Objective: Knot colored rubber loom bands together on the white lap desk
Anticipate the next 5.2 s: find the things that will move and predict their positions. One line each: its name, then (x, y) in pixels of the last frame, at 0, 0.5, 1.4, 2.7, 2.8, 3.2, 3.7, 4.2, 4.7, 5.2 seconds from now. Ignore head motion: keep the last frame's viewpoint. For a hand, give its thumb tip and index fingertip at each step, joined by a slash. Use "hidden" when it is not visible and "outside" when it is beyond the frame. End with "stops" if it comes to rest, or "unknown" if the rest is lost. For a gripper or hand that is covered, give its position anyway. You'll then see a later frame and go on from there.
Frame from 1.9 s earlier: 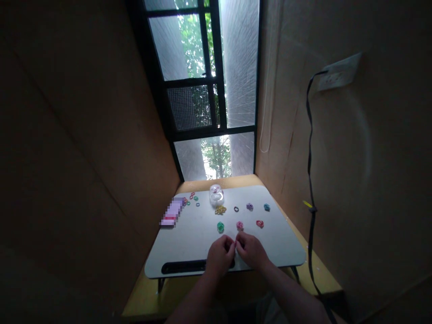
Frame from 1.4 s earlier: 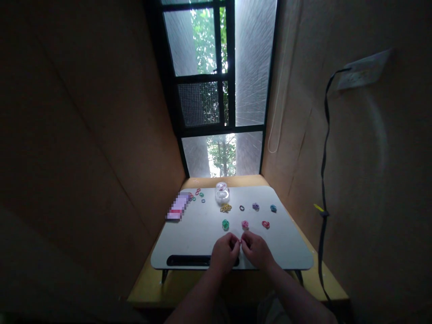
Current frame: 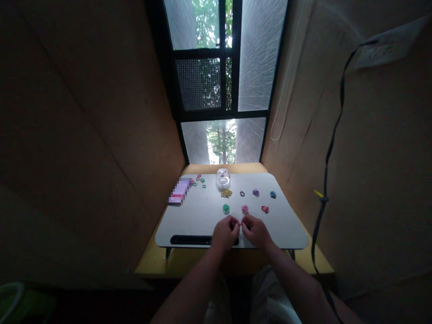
red rubber loom band: (240, 224) (240, 224) (241, 223) (240, 222) (241, 221) (243, 219) (266, 209) stops
right hand: (244, 224)/(244, 227) (244, 224)/(244, 227) (245, 224)/(243, 226) (244, 224)/(242, 225) (244, 224)/(242, 224) (246, 221)/(246, 223) (269, 208)/(271, 211) (270, 207)/(270, 208) (268, 210)/(266, 207) (265, 211)/(262, 205)

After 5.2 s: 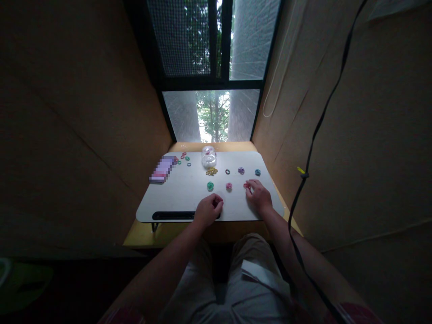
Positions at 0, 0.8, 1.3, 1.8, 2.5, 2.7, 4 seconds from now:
dark purple rubber loom band: (189, 165) (188, 164) (191, 172) (190, 192) (219, 198) (218, 198) (221, 199)
left hand: (222, 203)/(222, 204) (198, 175)/(195, 167) (191, 174)/(193, 173) (187, 191)/(188, 190) (218, 199)/(218, 197) (217, 199)/(217, 197) (220, 200)/(217, 202)
right hand: (248, 189)/(246, 183) (254, 188)/(255, 189) (253, 188)/(255, 190) (251, 187)/(256, 192) (222, 200)/(220, 199) (217, 200)/(218, 200) (223, 201)/(224, 203)

